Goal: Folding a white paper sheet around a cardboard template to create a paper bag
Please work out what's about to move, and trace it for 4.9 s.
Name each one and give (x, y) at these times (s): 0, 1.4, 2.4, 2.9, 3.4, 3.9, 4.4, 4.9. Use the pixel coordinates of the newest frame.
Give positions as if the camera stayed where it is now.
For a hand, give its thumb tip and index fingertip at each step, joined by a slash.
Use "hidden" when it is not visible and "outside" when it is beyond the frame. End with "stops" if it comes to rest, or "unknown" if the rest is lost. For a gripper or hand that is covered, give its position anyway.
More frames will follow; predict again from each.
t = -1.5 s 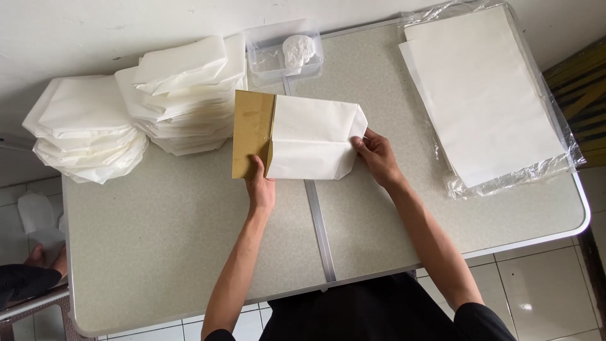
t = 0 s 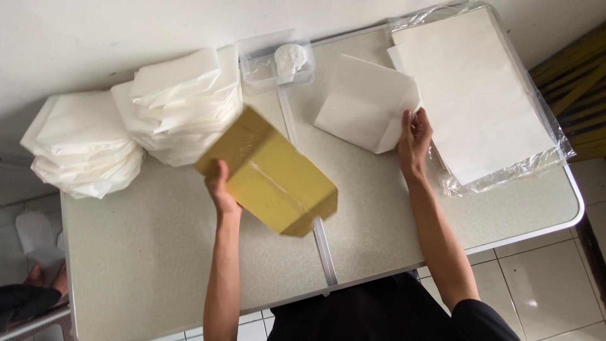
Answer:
gold cardboard template: (270, 172) (343, 177) (306, 192) (297, 198) (229, 212) (296, 157) (309, 151) (308, 153)
folded white paper bag: (367, 104) (177, 75) (175, 69) stops
white paper sheet: (472, 102) (472, 102) (462, 107) (413, 115) (326, 144) (306, 170) stops
left hand: (223, 160)/(222, 156) (303, 177)/(303, 156) (277, 154)/(293, 152) (274, 155)/(290, 153) (219, 167)/(221, 160) (266, 145)/(266, 144) (300, 167)/(277, 139) (294, 162)/(270, 142)
right hand: (409, 111)/(401, 109) (166, 115)/(126, 77) (404, 117)/(422, 90) (368, 132)/(363, 125) (303, 199)/(294, 194) (356, 137)/(325, 131) (334, 149)/(343, 125) (329, 153)/(343, 120)

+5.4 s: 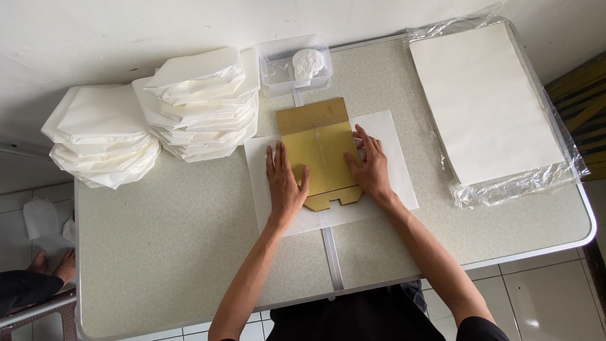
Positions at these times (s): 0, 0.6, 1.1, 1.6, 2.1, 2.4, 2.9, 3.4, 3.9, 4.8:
gold cardboard template: (320, 154) (321, 155) (320, 154) (319, 153) (321, 153) (322, 151) (320, 153) (324, 151) (320, 149) (312, 145)
white paper sheet: (333, 173) (333, 173) (333, 173) (333, 173) (333, 173) (339, 163) (339, 176) (345, 166) (332, 171) (323, 171)
left hand: (308, 168)/(285, 146) (318, 173)/(301, 151) (341, 201)/(325, 162) (341, 204)/(324, 158) (339, 202)/(328, 163) (340, 202)/(329, 161) (313, 174)/(280, 141) (322, 176)/(285, 138) (329, 188)/(321, 155) (334, 213)/(323, 156)
right hand: (348, 155)/(358, 127) (346, 154)/(356, 130) (348, 155)/(355, 130) (346, 158)/(350, 134) (372, 144)/(386, 121) (379, 147)/(389, 133) (374, 147)/(389, 121) (375, 147)/(396, 110) (341, 154)/(340, 135) (326, 159)/(329, 130)

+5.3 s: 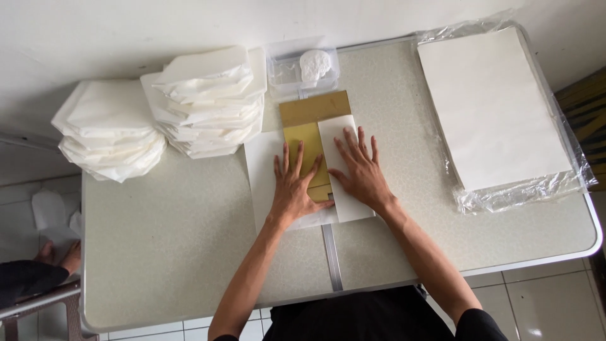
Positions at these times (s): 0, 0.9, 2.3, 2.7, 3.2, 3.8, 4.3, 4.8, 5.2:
white paper sheet: (324, 175) (327, 177) (328, 178) (329, 178) (331, 179) (330, 174) (328, 171) (330, 171) (337, 176)
left hand: (333, 206)/(322, 156) (335, 208)/(327, 162) (332, 207)/(328, 167) (323, 180)/(287, 149) (331, 187)/(290, 152) (332, 214)/(306, 147) (330, 211)/(308, 146) (327, 208)/(311, 151) (325, 182)/(314, 151)
right hand: (327, 170)/(333, 140) (333, 169)/(332, 140) (334, 168)/(333, 139) (347, 151)/(356, 121) (340, 165)/(342, 137) (333, 158)/(331, 132) (329, 176)/(326, 148) (331, 178)/(327, 149) (353, 164)/(340, 154)

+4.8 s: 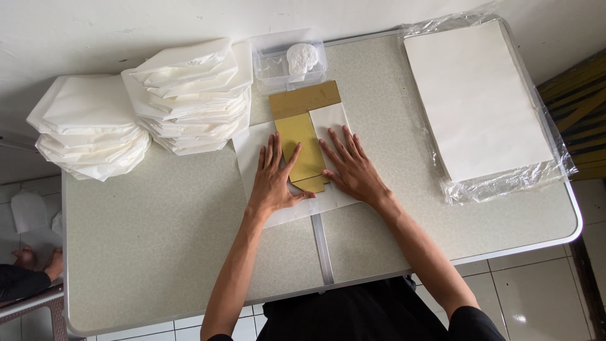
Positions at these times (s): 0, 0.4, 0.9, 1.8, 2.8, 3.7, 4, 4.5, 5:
gold cardboard template: (306, 136) (314, 142) (317, 143) (307, 142) (310, 142) (315, 148) (314, 145) stops
white paper sheet: (320, 165) (327, 169) (332, 169) (333, 172) (327, 173) (330, 174) stops
left hand: (318, 202)/(300, 144) (315, 176)/(304, 144) (334, 137)/(333, 129) (346, 131)/(346, 119) (375, 162)/(336, 127) (330, 175)/(323, 143) (329, 168)/(327, 147) (329, 167)/(326, 144) (328, 166)/(323, 141)
right hand: (321, 171)/(317, 142) (343, 157)/(330, 147) (340, 155)/(353, 117) (358, 180)/(358, 126) (353, 148)/(344, 120) (347, 155)/(342, 134) (348, 149)/(342, 134) (327, 94)/(324, 81) (305, 85)/(311, 58)

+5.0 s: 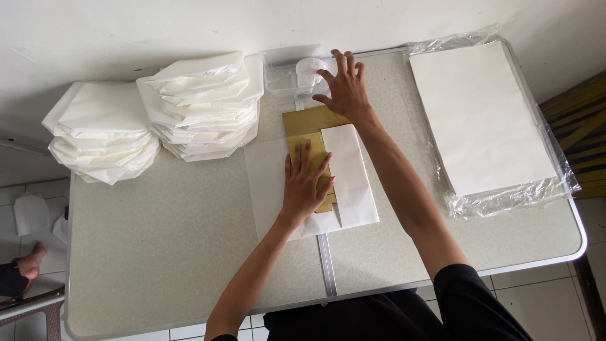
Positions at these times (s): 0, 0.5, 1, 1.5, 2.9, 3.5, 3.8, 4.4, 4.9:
right hand: (313, 98)/(320, 72) (333, 127)/(328, 115) (331, 138)/(326, 132) (331, 138)/(326, 133) (341, 134)/(325, 133) (340, 131)/(323, 135) (341, 129)/(325, 142) (341, 131)/(327, 144) (341, 128)/(331, 125)

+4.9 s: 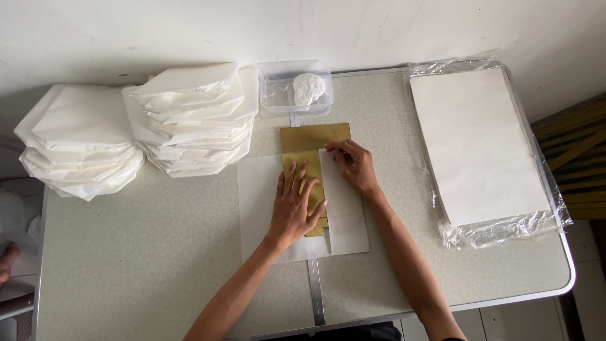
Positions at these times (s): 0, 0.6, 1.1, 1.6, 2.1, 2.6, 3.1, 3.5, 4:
left hand: (326, 201)/(319, 183) (331, 207)/(325, 178) (330, 205)/(324, 176) (327, 204)/(318, 172) (330, 210)/(316, 169) stops
right hand: (336, 151)/(327, 148) (323, 117)/(321, 107) (320, 108)/(324, 89) (329, 179)/(327, 155) (336, 173)/(325, 169) (341, 173)/(323, 172) (345, 174)/(322, 171) (344, 171)/(324, 175) (344, 171)/(326, 175)

